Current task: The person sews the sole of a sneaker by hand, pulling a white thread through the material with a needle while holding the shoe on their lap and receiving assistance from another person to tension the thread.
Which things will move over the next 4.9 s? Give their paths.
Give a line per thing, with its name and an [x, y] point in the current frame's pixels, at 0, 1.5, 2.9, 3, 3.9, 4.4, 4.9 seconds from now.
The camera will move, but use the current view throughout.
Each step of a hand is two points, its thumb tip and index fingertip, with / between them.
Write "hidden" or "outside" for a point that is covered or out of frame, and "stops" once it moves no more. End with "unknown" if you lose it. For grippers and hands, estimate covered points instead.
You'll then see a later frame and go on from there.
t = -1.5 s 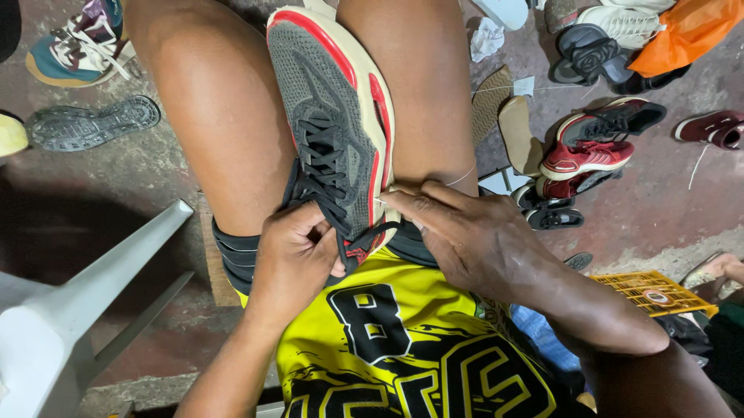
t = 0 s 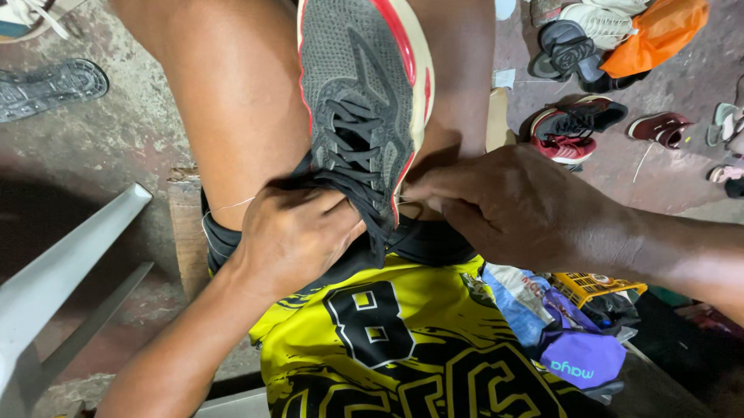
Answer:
gray sneaker with red and cream sole: [360, 110] [356, 122] [369, 132] [369, 129] [373, 127] [370, 133] [378, 131]
stitching awl needle with wooden handle: [413, 202] [408, 200] [435, 198] [434, 193] [435, 189] [429, 191] [426, 192]
white thread: [235, 206] [235, 212] [354, 250] [346, 247] [345, 228] [340, 262] [350, 238]
left hand: [365, 223]/[359, 213] [359, 216]/[355, 204] [334, 256]/[324, 250] [323, 257]/[316, 249] [347, 243]/[326, 237] [300, 279]/[311, 285] [323, 240]/[341, 227]
right hand: [446, 206]/[412, 190] [410, 196]/[402, 198] [438, 202]/[417, 189] [438, 200]/[417, 188] stops

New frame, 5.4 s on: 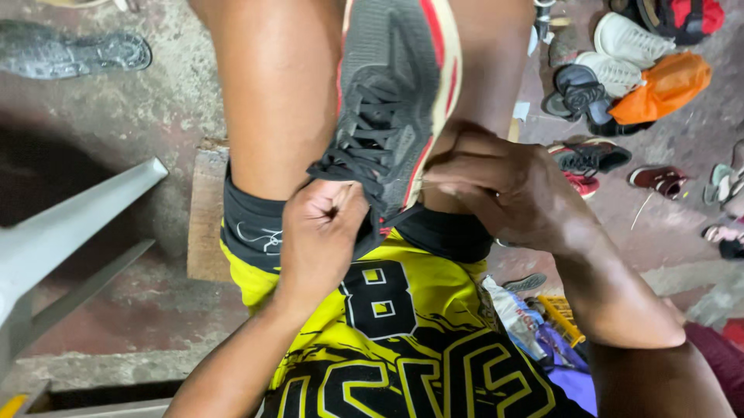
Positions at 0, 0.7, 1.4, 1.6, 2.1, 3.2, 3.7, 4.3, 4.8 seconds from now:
gray sneaker with red and cream sole: [389, 110] [385, 115] [383, 118] [379, 116] [375, 110] [398, 94] [400, 94] [413, 87] [414, 102]
stitching awl needle with wooden handle: [432, 180] [428, 185] [435, 181] [429, 184] [417, 193] [444, 188] [440, 190] [459, 185] [477, 218]
white thread: [262, 236] [261, 229] [262, 228] [261, 228] [253, 237] [439, 178] [423, 186] [441, 179] [424, 200]
left hand: [364, 189]/[356, 207] [361, 197]/[342, 222] [355, 195]/[338, 216] [354, 197]/[341, 217] [354, 201]/[347, 216] [423, 191]/[424, 176] [433, 185]/[431, 168] [433, 178]/[435, 161] [426, 212]/[435, 172]
right hand: [452, 182]/[428, 174] [446, 194]/[430, 177] [449, 189]/[446, 181] [441, 193]/[440, 181] [413, 201]/[452, 186] [466, 196]/[443, 178] [456, 195]/[456, 211] [489, 200]/[480, 190] [499, 228]/[488, 248]

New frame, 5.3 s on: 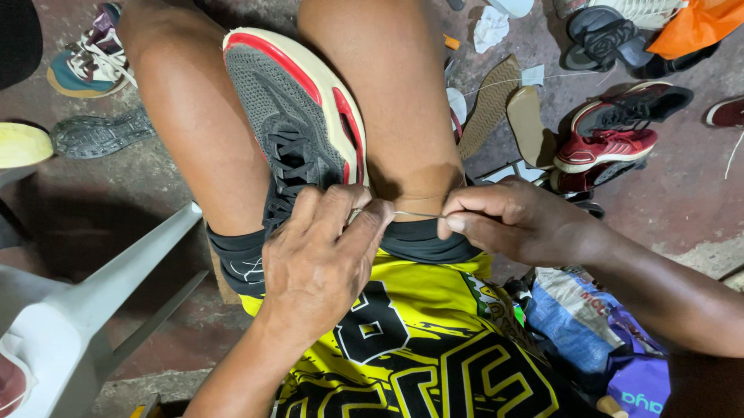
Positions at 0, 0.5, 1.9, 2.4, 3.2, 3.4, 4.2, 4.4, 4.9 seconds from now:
gray sneaker with red and cream sole: [302, 134] [305, 129] [293, 139] [287, 134] [303, 148] [300, 153] [310, 141] stops
stitching awl needle with wooden handle: [430, 216] [399, 197] hidden [378, 216] [377, 202] [374, 210] [387, 205] [409, 203] [340, 224]
white thread: [401, 207] [364, 201] [438, 190] [423, 154] [283, 243] [265, 260] [250, 225] [250, 233] [254, 233]
left hand: [382, 221]/[383, 202] [331, 202]/[332, 195] [383, 247]/[320, 146] [322, 241]/[300, 191] [251, 263]/[234, 308] [206, 277]/[196, 317] [300, 237]/[282, 273] [296, 248]/[277, 275] [313, 241]/[303, 256]
right hand: [451, 226]/[447, 235] [395, 230]/[390, 196] outside/[725, 52] [385, 217]/[365, 186] [335, 227]/[345, 158] [338, 227]/[345, 159] [366, 231]/[370, 175] [381, 211]/[395, 205] [310, 227]/[333, 221]

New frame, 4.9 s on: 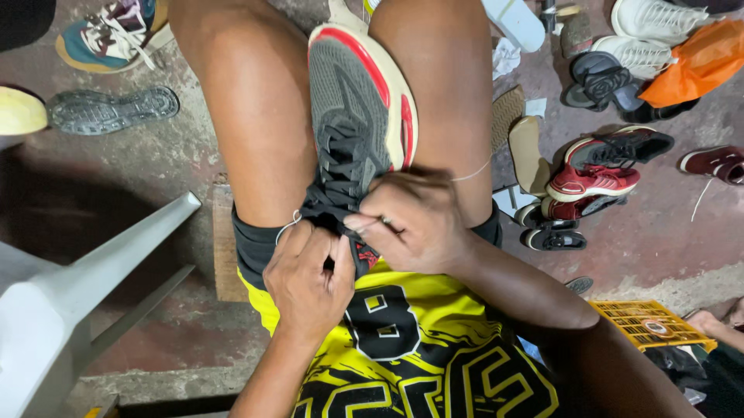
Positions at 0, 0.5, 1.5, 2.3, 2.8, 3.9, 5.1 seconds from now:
stitching awl needle with wooden handle: [384, 221] [392, 214] [409, 202] [409, 191] [406, 189] [392, 192] [396, 204]
white thread: [291, 221] [431, 219] [433, 200] stops
left hand: [344, 236]/[333, 250] [342, 247]/[340, 237] [364, 231]/[363, 244] [344, 225]/[335, 246] [348, 228]/[336, 239] [352, 215]/[329, 227] [351, 219]/[343, 222]
right hand: [353, 220]/[377, 217] [457, 171]/[446, 182] [428, 221]/[407, 190] [440, 224]/[404, 185] [438, 218]/[401, 192] [416, 208]/[389, 196] [402, 199]/[404, 200]

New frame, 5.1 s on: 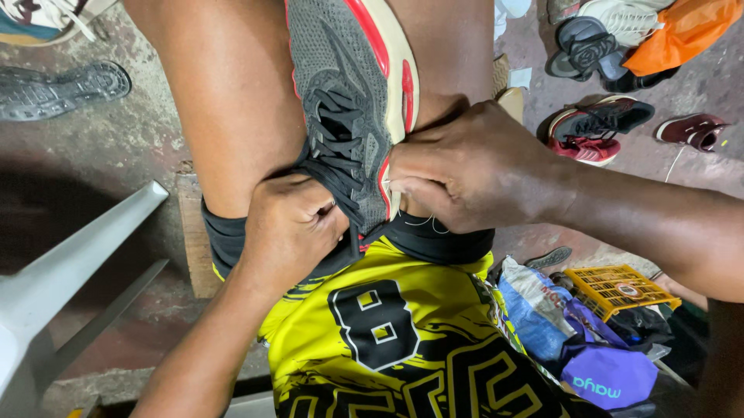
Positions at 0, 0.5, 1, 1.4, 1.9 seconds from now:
gray sneaker with red and cream sole: [352, 116] [351, 129] [355, 138] stops
stitching awl needle with wooden handle: [398, 186] [431, 180] [452, 178] [459, 176] [461, 179]
white thread: [421, 221] [316, 242] [264, 249] [258, 224] [310, 223]
left hand: [344, 203]/[336, 207] [285, 268]/[296, 254] [244, 259]/[228, 255] [314, 268]/[300, 269] [326, 249]/[337, 250]
right hand: [403, 180]/[406, 180] [415, 187]/[412, 177] [425, 183]/[414, 177] [430, 183]/[417, 174] [430, 186]/[411, 176]

